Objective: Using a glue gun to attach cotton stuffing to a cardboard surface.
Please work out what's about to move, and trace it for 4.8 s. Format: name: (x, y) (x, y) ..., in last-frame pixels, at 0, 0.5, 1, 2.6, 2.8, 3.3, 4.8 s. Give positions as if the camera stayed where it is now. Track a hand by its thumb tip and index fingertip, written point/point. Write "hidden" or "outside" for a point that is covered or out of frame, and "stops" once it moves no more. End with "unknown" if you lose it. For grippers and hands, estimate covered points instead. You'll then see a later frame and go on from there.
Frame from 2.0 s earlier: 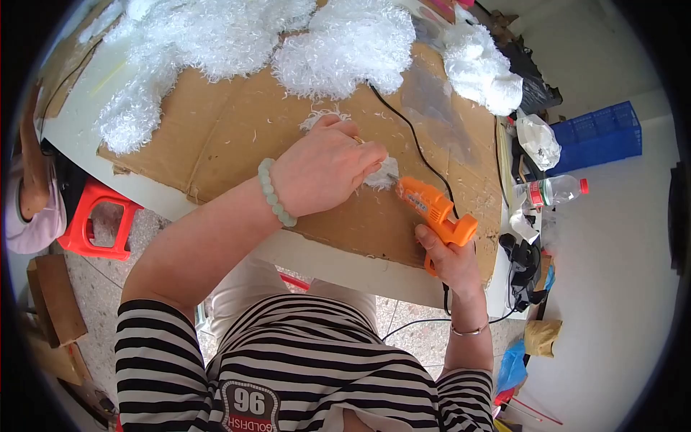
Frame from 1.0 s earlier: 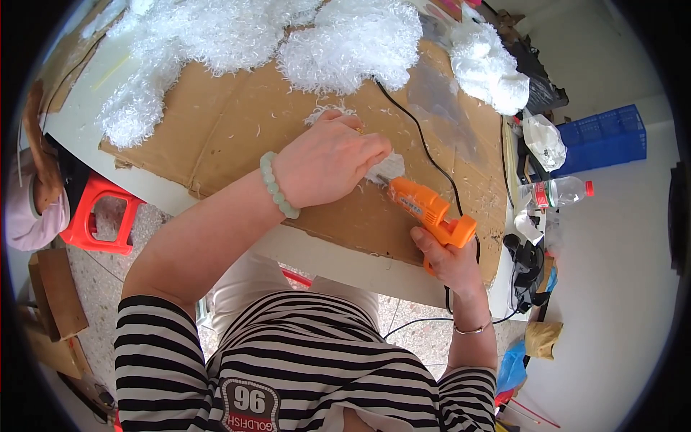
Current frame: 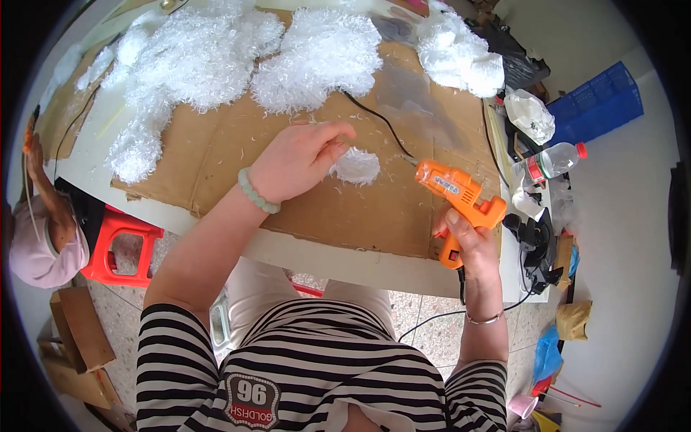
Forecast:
orange hot glue gun: (459, 192) (457, 149) (440, 140) stops
white fluffy fabric piece: (352, 164) (346, 159) (340, 154) (338, 148) (342, 155) (326, 152) (303, 141)
left hand: (341, 148)/(348, 139) (339, 191)/(345, 177) (331, 159)/(336, 157) (338, 146)/(337, 143) (336, 149)/(343, 146) (301, 140)/(320, 135) (270, 137)/(252, 116)
right hand: (449, 212)/(441, 215) (455, 156)/(435, 170) (434, 145)/(418, 152) (432, 144)/(418, 151) (432, 144)/(417, 150) (434, 145)/(420, 146) (433, 148)/(420, 154)

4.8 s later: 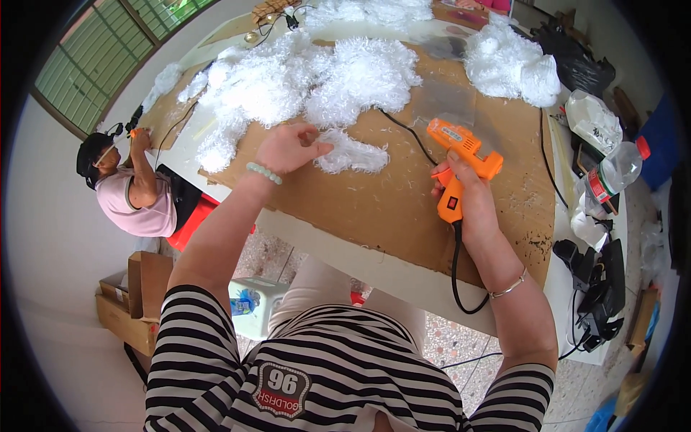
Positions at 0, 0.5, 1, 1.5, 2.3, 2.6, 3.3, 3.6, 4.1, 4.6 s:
white fluffy fabric piece: (349, 153) (358, 150) (349, 136) (217, 146) stops
white fluffy fabric piece: hidden hidden hidden hidden (373, 70) (376, 72) (329, 94) (355, 122) stops
white fluffy fabric piece: hidden hidden hidden hidden hidden hidden (377, 68) (377, 68) (350, 75) (365, 117)
left hand: (322, 149)/(310, 132) (342, 153)/(332, 123) (324, 124)/(323, 110) (196, 137)/(191, 129) (316, 90)/(313, 92) (350, 55)/(351, 41) (335, 52)/(341, 50) (336, 106)/(336, 101) (336, 50)/(339, 51) (353, 152)/(370, 139)

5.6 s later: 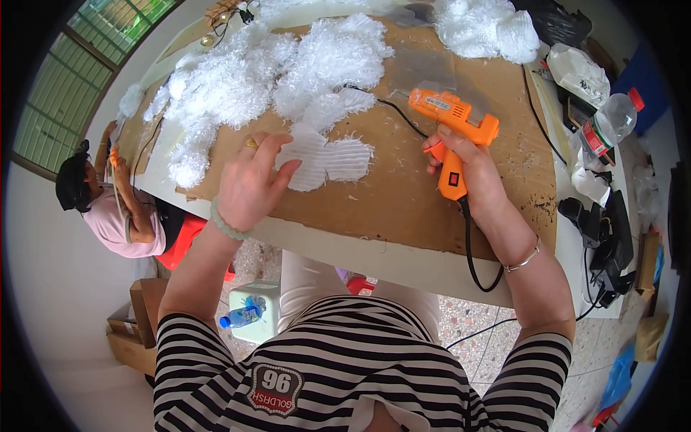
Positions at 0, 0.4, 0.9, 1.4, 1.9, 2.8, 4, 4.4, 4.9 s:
orange hot glue gun: (453, 119) (453, 119) (452, 123) (450, 121) (501, 110) (530, 122) (533, 140) (532, 136) (530, 134)
white fluffy fabric piece: (337, 108) (337, 108) (307, 52) hidden hidden hidden hidden hidden hidden
crumpled white tissue: (592, 185) (592, 185) (592, 185) (592, 185) (592, 185) (594, 189) (523, 422) (509, 418) (529, 416)
left hand: (291, 166)/(290, 137) (327, 157)/(325, 139) (286, 25)/(289, 26) (273, 46)/(269, 52) (362, 52)/(368, 45) (594, 178)/(606, 175) unknown
right hand: (443, 129)/(433, 138) (447, 131)/(437, 134) (445, 132)/(435, 140) (434, 128)/(427, 130) (485, 123)/(474, 120) (520, 137)/(514, 133) (522, 146)/(512, 140) stops

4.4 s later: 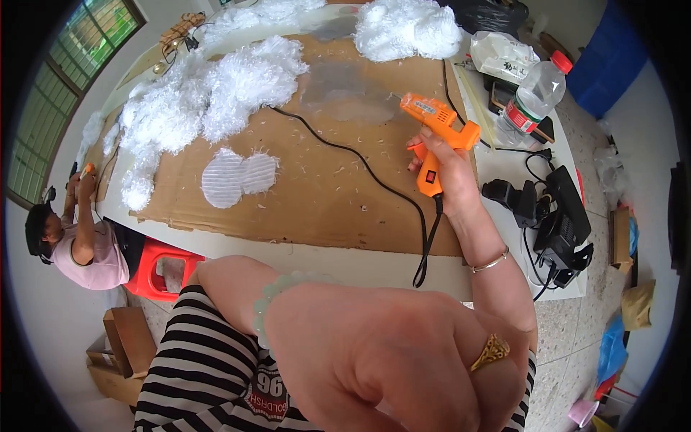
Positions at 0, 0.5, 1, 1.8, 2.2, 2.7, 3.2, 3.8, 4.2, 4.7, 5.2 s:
orange hot glue gun: (439, 123) (437, 122) (439, 127) (434, 124) (434, 124) (412, 108) (418, 109) (414, 112) (432, 123) (450, 123) (449, 124)
crumpled white tissue: (391, 416) (424, 417) (455, 415) (473, 419) (514, 404) (511, 160) (497, 169) (505, 173) (509, 171) stops
right hand: (427, 129)/(418, 127) (427, 130)/(418, 129) (426, 133)/(417, 133) (425, 132)/(416, 132) (421, 133)/(411, 133) (425, 133)/(420, 120) (418, 136)/(412, 133) (409, 147)/(407, 135) (426, 144)/(418, 142) (437, 128)/(427, 126) (438, 129)/(427, 128)

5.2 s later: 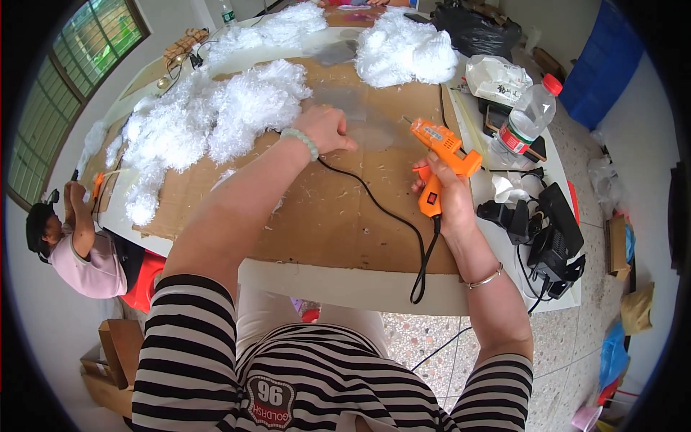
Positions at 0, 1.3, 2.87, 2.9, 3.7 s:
orange hot glue gun: (446, 149) (443, 145) (458, 148) (456, 148) (461, 152)
clear plastic cutout: (356, 121) (366, 120) (325, 106) (316, 106) (241, 198)
left hand: (350, 147)/(335, 133) (365, 157)/(362, 128) (298, 97)/(305, 90) (290, 101)/(294, 94) (219, 208)/(221, 199)
right hand: (435, 154)/(425, 153) (429, 148)/(422, 149) (443, 150)/(429, 145) (445, 149)/(431, 145) (451, 153)/(443, 143)

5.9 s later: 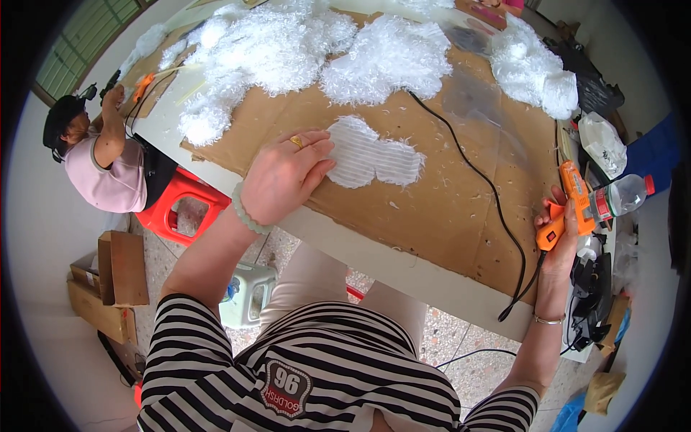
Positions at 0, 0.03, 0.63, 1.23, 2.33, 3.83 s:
orange hot glue gun: (573, 200) (574, 200) (585, 192) (475, 152) (492, 178) (465, 178)
clear plastic cutout: (365, 158) (365, 158) (369, 158) (380, 157) stops
left hand: (325, 163)/(328, 150) (328, 162)/(331, 148) (338, 165)/(344, 151) (346, 177)/(368, 163) (366, 191)/(375, 171) (366, 192)/(375, 174)
right hand: (574, 199)/(558, 187) (575, 199)/(558, 187) (583, 199)/(559, 179) (464, 170)/(443, 152) (481, 197)/(471, 185) (455, 201)/(462, 192)

